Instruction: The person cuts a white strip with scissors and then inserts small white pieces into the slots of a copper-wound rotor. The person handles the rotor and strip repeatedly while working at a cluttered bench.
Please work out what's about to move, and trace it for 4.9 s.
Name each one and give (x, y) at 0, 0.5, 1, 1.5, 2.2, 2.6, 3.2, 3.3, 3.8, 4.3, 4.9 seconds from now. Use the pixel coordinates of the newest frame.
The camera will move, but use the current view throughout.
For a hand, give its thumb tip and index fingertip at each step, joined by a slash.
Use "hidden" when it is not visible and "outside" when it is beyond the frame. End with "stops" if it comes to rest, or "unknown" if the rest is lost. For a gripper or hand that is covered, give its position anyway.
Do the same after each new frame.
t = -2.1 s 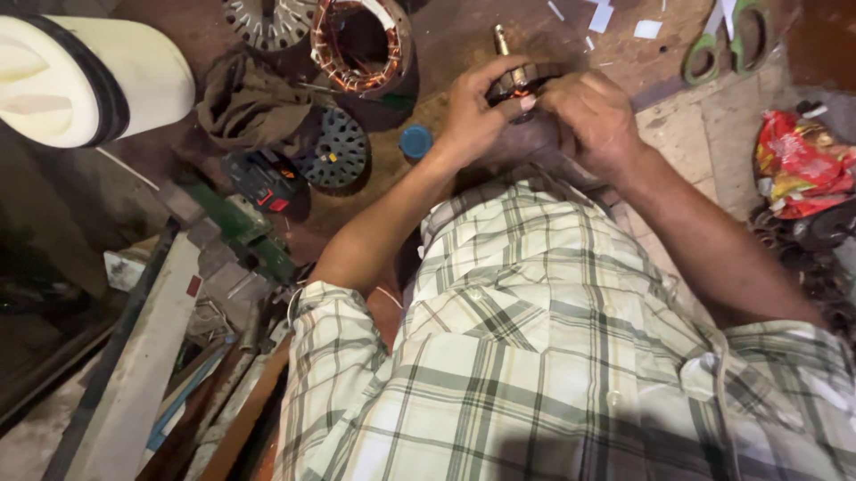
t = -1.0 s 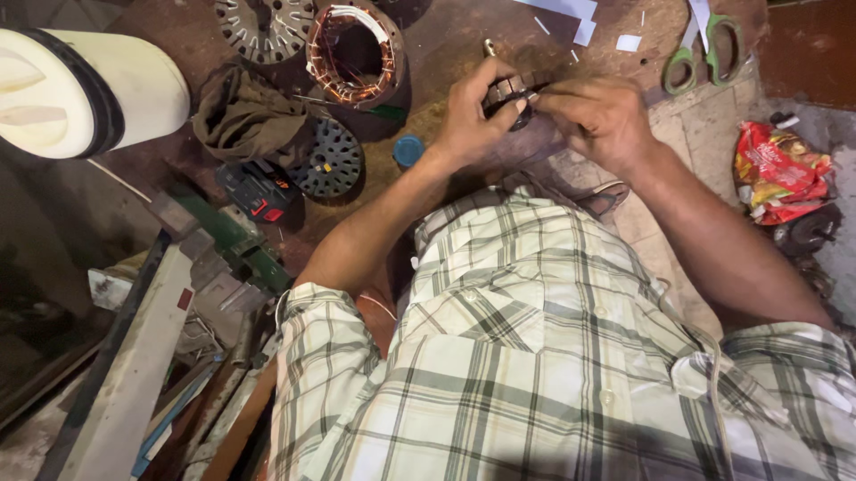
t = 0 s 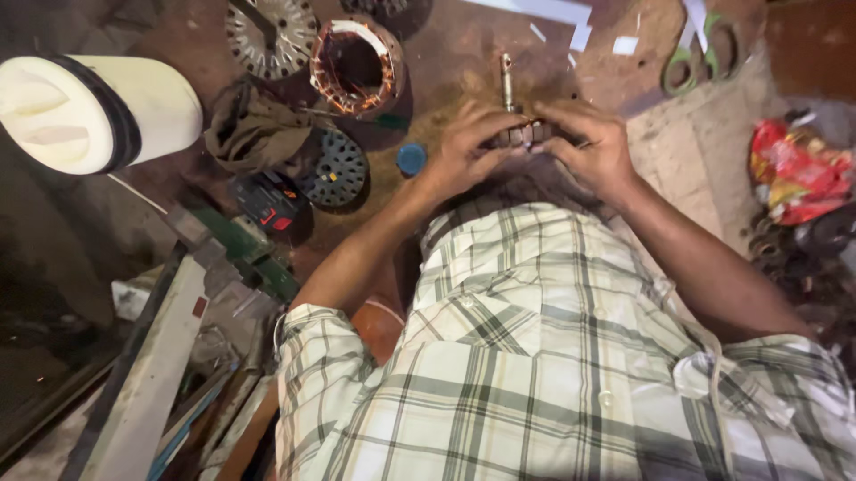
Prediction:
copper-wound rotor with shaft: (516, 132) (520, 148) (508, 104) (510, 98) (509, 110) (511, 109) (509, 103) (507, 100) (506, 100) (502, 102) (508, 94)
small white insulation piece: (625, 45) (625, 45) (625, 45) (625, 45) (618, 54) (614, 58) (540, 112) (533, 112) (533, 112) (524, 102) hidden
left hand: (516, 152)/(519, 116) (520, 169)/(515, 134) (509, 113)/(508, 78) (511, 113)/(507, 77) (504, 113)/(502, 81) (508, 114)/(500, 81) (513, 118)/(513, 77) (514, 117)/(515, 79) (518, 115)/(518, 75) (514, 113)/(510, 85) (518, 104)/(513, 82)
right hand: (544, 141)/(545, 102) (546, 153)/(542, 126) (534, 109)/(534, 95) (530, 99)/(542, 74) (595, 72)/(602, 56) (632, 53)/(631, 50) (561, 117)/(557, 106) (552, 119)/(549, 112) (548, 121)/(546, 107) (550, 112)/(541, 98) (552, 114)/(532, 97)

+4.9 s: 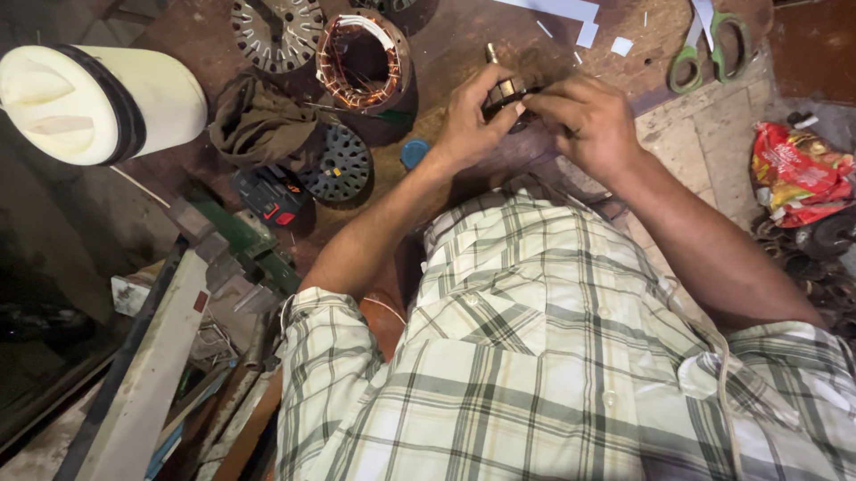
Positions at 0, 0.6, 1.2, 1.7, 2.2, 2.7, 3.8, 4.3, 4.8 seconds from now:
copper-wound rotor with shaft: (508, 96) (521, 142) (518, 117) (520, 111) (521, 110) (508, 106) stops
small white insulation piece: (622, 45) (622, 45) (622, 45) (627, 51) (632, 57) (531, 119) (526, 106) (527, 105) hidden
left hand: (518, 106)/(513, 84) (516, 162)/(520, 124) (523, 133)/(525, 94) (516, 124)/(508, 81) (523, 120)/(516, 83) (518, 123)/(515, 88) (516, 111)/(509, 90) stops
right hand: (552, 116)/(532, 100) (545, 148)/(542, 115) (546, 124)/(551, 107) (623, 59)/(637, 42) (642, 56)/(633, 56) (550, 120)/(547, 115) (550, 115)/(538, 106) (538, 113)/(533, 98) (554, 138)/(527, 100)

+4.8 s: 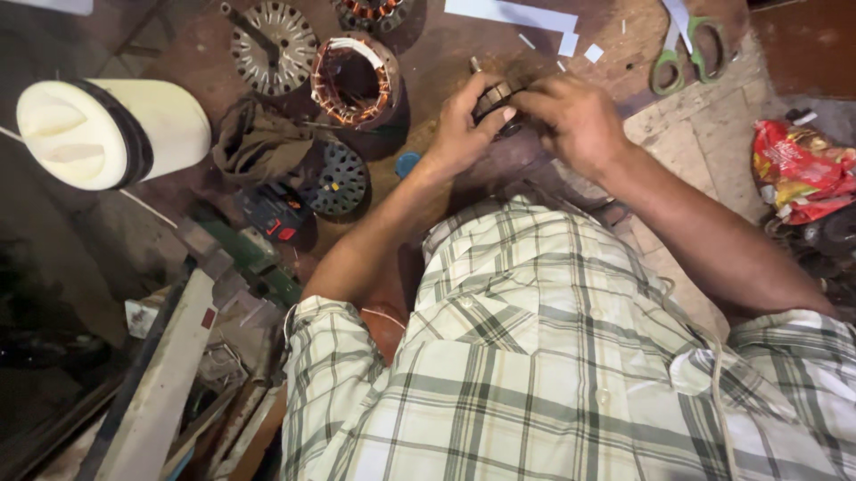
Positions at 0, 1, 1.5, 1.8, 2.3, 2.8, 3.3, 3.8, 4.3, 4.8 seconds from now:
copper-wound rotor with shaft: (496, 104) (528, 136) (510, 93) (504, 96) (512, 96) (509, 107) (505, 96) stops
small white insulation piece: (594, 53) (594, 53) (594, 53) (594, 53) (594, 53) (562, 80) (526, 111) (526, 101) (522, 101) hidden
left hand: (511, 113)/(504, 89) (525, 153)/(520, 117) (509, 113)/(507, 75) (508, 113)/(505, 75) (509, 108)/(504, 71) (503, 120)/(498, 84) (514, 113)/(510, 79) (514, 111)/(508, 79) (513, 106)/(502, 88) (516, 107)/(507, 82)
right hand: (547, 135)/(518, 98) (554, 141)/(551, 115) (536, 107)/(535, 92) (530, 109)/(529, 93) (536, 87)/(546, 62) (598, 58)/(608, 49) (544, 112)/(534, 101) (542, 113)/(533, 103) (540, 114)/(532, 103) (555, 118)/(529, 94)

